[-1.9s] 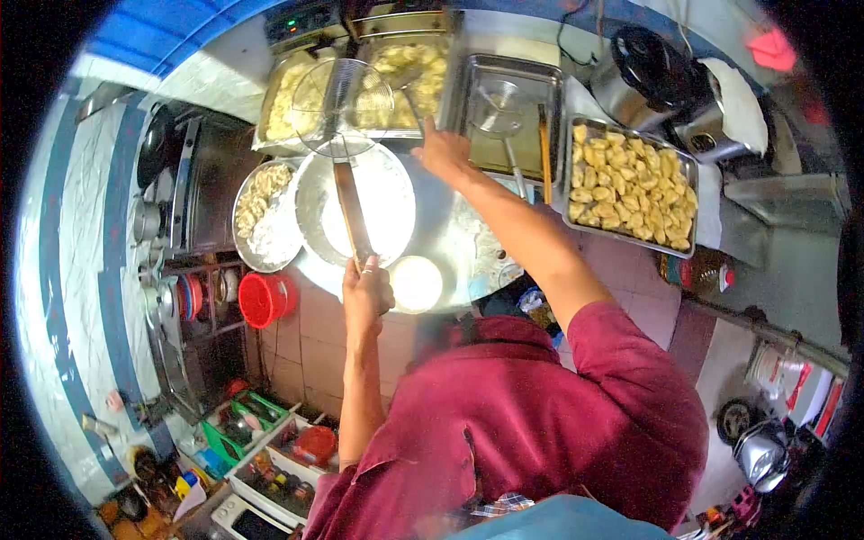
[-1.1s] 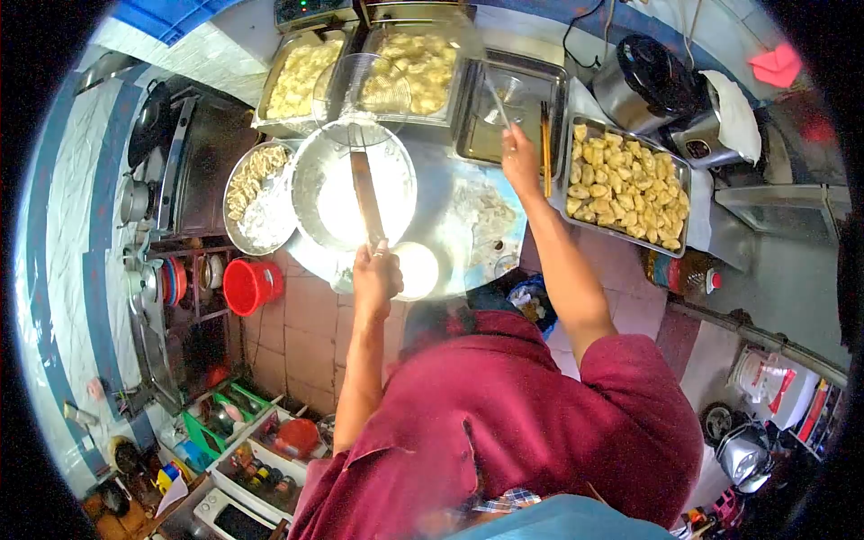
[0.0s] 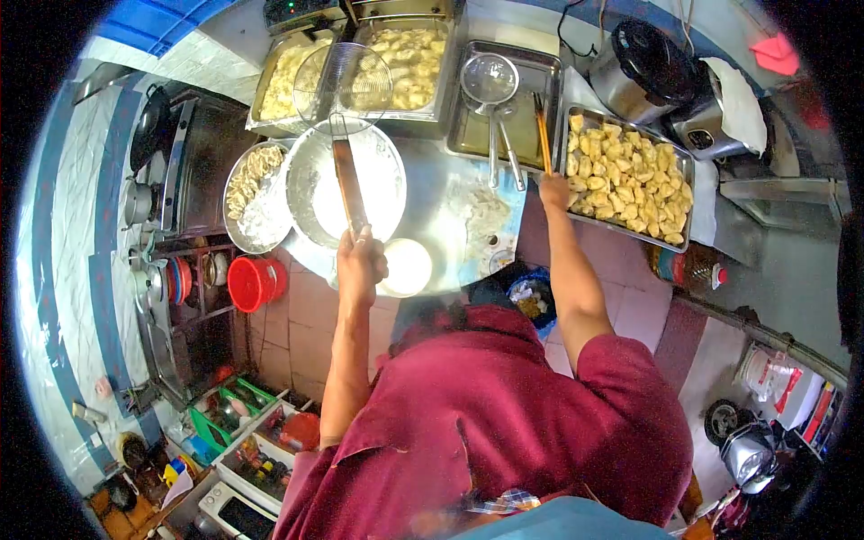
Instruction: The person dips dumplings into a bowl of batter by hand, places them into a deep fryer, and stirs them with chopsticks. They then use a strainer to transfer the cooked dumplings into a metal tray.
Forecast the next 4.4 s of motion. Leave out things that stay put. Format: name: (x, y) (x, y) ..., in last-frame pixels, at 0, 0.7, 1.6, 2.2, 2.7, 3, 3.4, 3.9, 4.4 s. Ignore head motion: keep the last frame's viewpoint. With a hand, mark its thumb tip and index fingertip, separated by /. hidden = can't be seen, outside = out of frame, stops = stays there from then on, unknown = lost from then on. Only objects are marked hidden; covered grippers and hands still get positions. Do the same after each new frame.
large wire strainer with wooden handle: (340, 138) (306, 127) (302, 99) (317, 85) (303, 95) (302, 86) (326, 81) (308, 90) (314, 89)
pair of long wooden chopsticks: (543, 135) (368, 97) (422, 72) (424, 65) (424, 60) (435, 37) (432, 53) (426, 39) (424, 42)
left hand: (368, 228)/(370, 230) (319, 208)/(322, 212) (302, 170)/(296, 169) (313, 149)/(307, 149) (297, 181)/(291, 177) (297, 163)/(291, 158) (316, 151)/(310, 151) (294, 178)/(288, 168) (296, 175)/(291, 164)
right hand: (542, 172)/(549, 177) (385, 100)/(392, 95) (424, 56)/(425, 65) (413, 48)/(424, 51) (424, 45)/(425, 52) (428, 23)/(434, 27) (430, 36)/(435, 37) (419, 24)/(427, 23) (421, 29)/(430, 32)

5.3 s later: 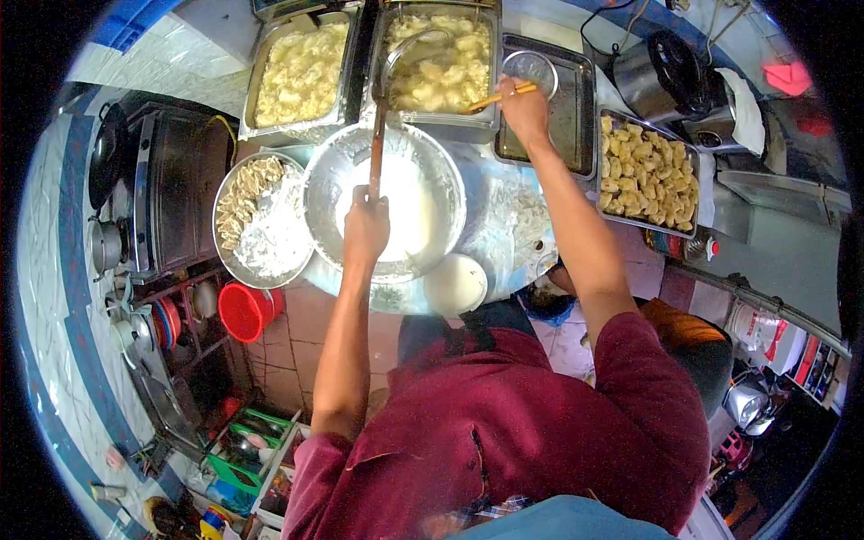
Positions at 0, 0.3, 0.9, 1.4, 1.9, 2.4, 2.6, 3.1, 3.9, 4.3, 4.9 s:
large wire strainer with wooden handle: (381, 103) (371, 96) (352, 93) (354, 79) (380, 71) (376, 88) (366, 100) (363, 97) stops
pair of long wooden chopsticks: (497, 97) (497, 92) (482, 18) (478, 50) (521, 57) (492, 64) (483, 54) (521, 74) (511, 81) (526, 73) (492, 109)
left hand: (382, 198)/(372, 194) (374, 203)/(365, 196) (368, 211)/(355, 205) (369, 193)/(352, 182) (378, 154)/(366, 149) (375, 197)/(363, 187) (370, 224)/(357, 211) (366, 217)/(351, 204) (368, 201)/(353, 189) (370, 205)/(355, 193) (373, 208)/(358, 198)
right hand: (500, 76)/(498, 91) (517, 79)/(503, 86) (497, 10)/(491, 15) (490, 36)/(486, 43) (524, 39)/(525, 42) (495, 50)/(495, 52) (496, 44)/(494, 43) (522, 48)/(519, 59) (527, 67)/(515, 75) (552, 62)/(539, 69) (502, 93)/(494, 101)

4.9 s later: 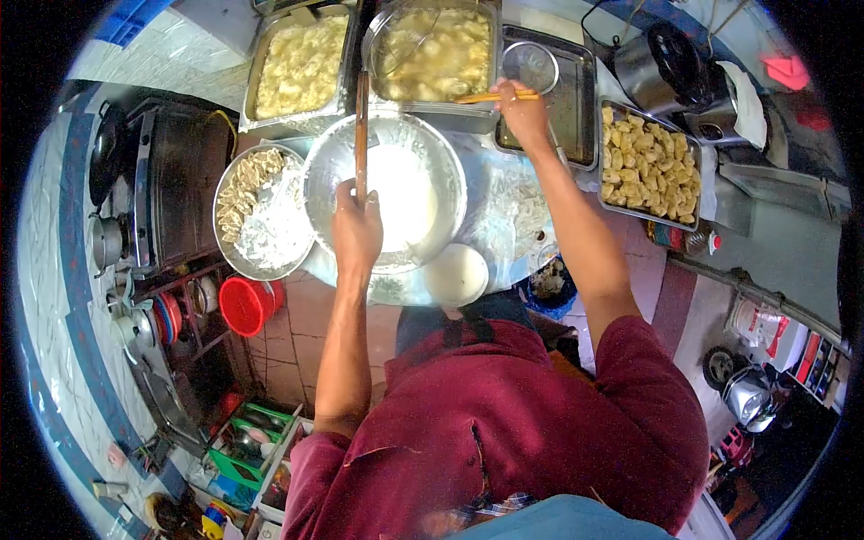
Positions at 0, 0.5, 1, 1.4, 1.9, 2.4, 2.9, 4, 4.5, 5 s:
large wire strainer with wooden handle: (362, 81) (349, 78) (381, 83) (355, 70) (388, 67) (372, 75) (388, 78) (357, 76) (365, 77) (391, 83)
pair of long wooden chopsticks: (491, 97) (503, 59) (507, 76) (521, 53) (501, 51) (524, 59) (494, 61) (499, 40) (522, 52) (493, 74)
left hand: (372, 195)/(358, 185) (366, 192)/(351, 182) (388, 186)/(374, 175) (368, 176)/(352, 164) (388, 156)/(376, 149) (387, 183)/(374, 174) (389, 183)/(378, 174) (375, 191)/(359, 180) (380, 190)/(366, 181) (394, 183)/(381, 173)
right hand: (501, 82)/(494, 90) (533, 54)/(518, 60) (520, 67)/(510, 73) (545, 43)/(535, 51) (515, 41)/(507, 47) (533, 36)/(534, 50) (494, 42)/(501, 53) (515, 29)/(510, 35) (544, 35)/(537, 44) (504, 61)/(504, 69)

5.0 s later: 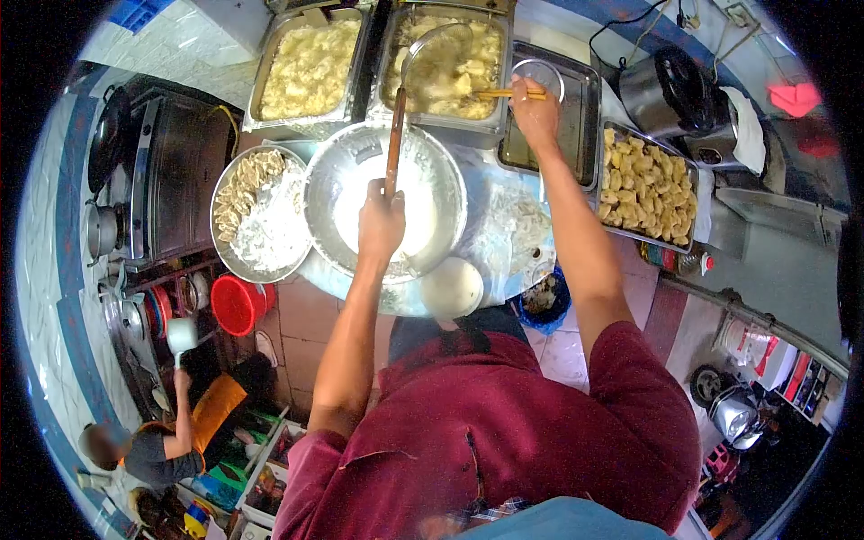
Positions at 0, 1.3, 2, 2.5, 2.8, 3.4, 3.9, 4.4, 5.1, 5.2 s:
large wire strainer with wooden handle: (401, 94) (360, 84) (383, 100) (362, 79) (371, 74) (310, 94) (222, 122) (213, 121) (206, 113) (211, 105)
pair of long wooden chopsticks: (502, 92) (517, 108) (489, 112) (532, 92) (545, 88) (482, 65) (313, 82) (319, 83) (320, 40) (317, 37)
left hand: (398, 196)/(385, 185) (371, 198)/(356, 187) (385, 210)/(372, 197) (372, 195)/(355, 182) (377, 190)/(362, 176) (332, 212)/(320, 202) (240, 210)/(235, 203) (229, 211)/(223, 203) (223, 196)/(218, 188) (228, 187)/(223, 180)
right hand: (515, 80)/(514, 87) (552, 101)/(537, 105) (505, 98)/(494, 106) (568, 84)/(550, 90) (579, 85)/(560, 90) (516, 55)/(502, 64) (313, 71)/(323, 71) (321, 72)/(329, 74) (331, 27)/(331, 33) (325, 24)/(330, 31)

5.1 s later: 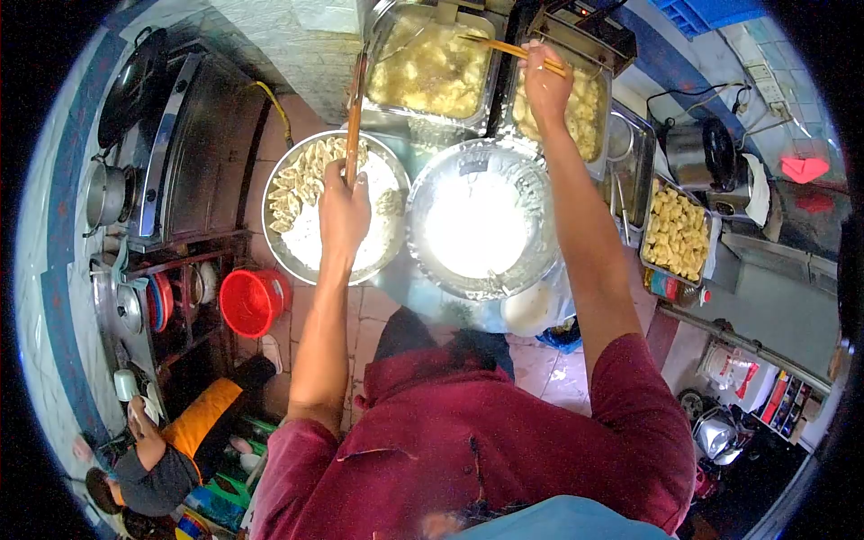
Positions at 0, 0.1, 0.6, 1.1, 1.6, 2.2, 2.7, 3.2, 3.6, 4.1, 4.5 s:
large wire strainer with wooden handle: (359, 67) (365, 60) (378, 69) (369, 58) (399, 81) (376, 80) (365, 86) (361, 80) (370, 64) (426, 52) (553, 85)
pair of long wooden chopsticks: (513, 50) (507, 44) (499, 61) (515, 63) (508, 86) (500, 86) (465, 102) (470, 109) (502, 100) (618, 140) (631, 163)
left hand: (359, 176)/(345, 165) (364, 167)/(351, 157) (373, 169)/(360, 160) (368, 170)/(352, 160) (390, 196)/(379, 186) (375, 193)/(360, 181) (365, 196)/(351, 184) (363, 195)/(346, 183) (368, 187)/(350, 171) (409, 178)/(393, 159) (503, 156)/(497, 145)
right hand: (536, 45)/(522, 47) (528, 39)/(518, 44) (509, 53)/(503, 60) (525, 50)/(522, 59) (511, 69)/(514, 76) (507, 73)/(505, 78) (472, 94)/(471, 95) (484, 100)/(481, 102) (519, 86)/(511, 91) (635, 140)/(625, 139) (639, 149)/(633, 154)

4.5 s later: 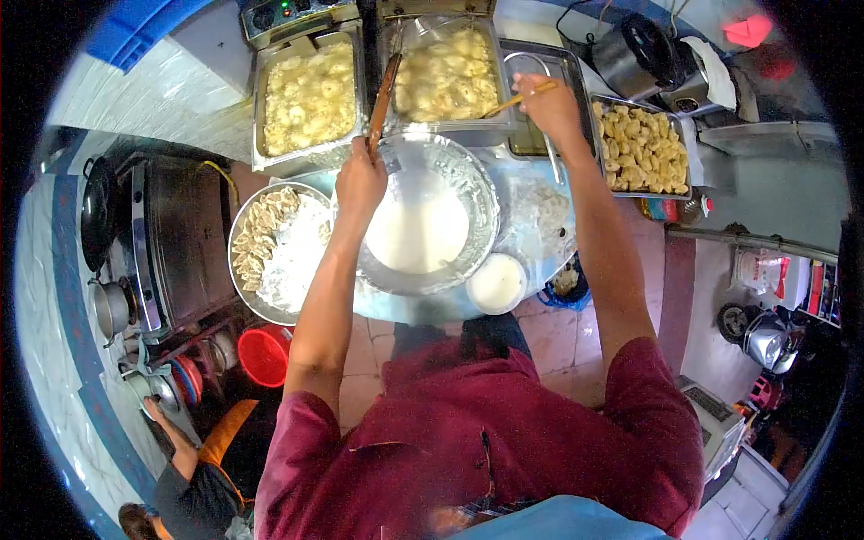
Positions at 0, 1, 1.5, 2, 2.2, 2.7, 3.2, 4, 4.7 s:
large wire strainer with wooden handle: (393, 67) (406, 116) (408, 95) (401, 85) (381, 77) (387, 90) (388, 82) (385, 65) (399, 65)
pair of long wooden chopsticks: (518, 99) (494, 58) (529, 91) (509, 96) (505, 90) (470, 115) (547, 95) (559, 96) (536, 77)
left hand: (376, 158)/(367, 150) (415, 240)/(398, 226) (405, 211)/(391, 198) (399, 183)/(387, 174) (388, 183)/(373, 172) (392, 195)/(377, 183) (394, 190)/(377, 178) (384, 162)/(366, 147) (383, 154)/(371, 146)
right hand: (518, 80)/(519, 87) (500, 47)/(496, 52) (532, 64)/(533, 77) (521, 83)/(514, 90) (520, 78)/(509, 85) (479, 106)/(474, 107) (560, 83)/(551, 93) (573, 80)/(571, 92) (546, 58)/(547, 62)

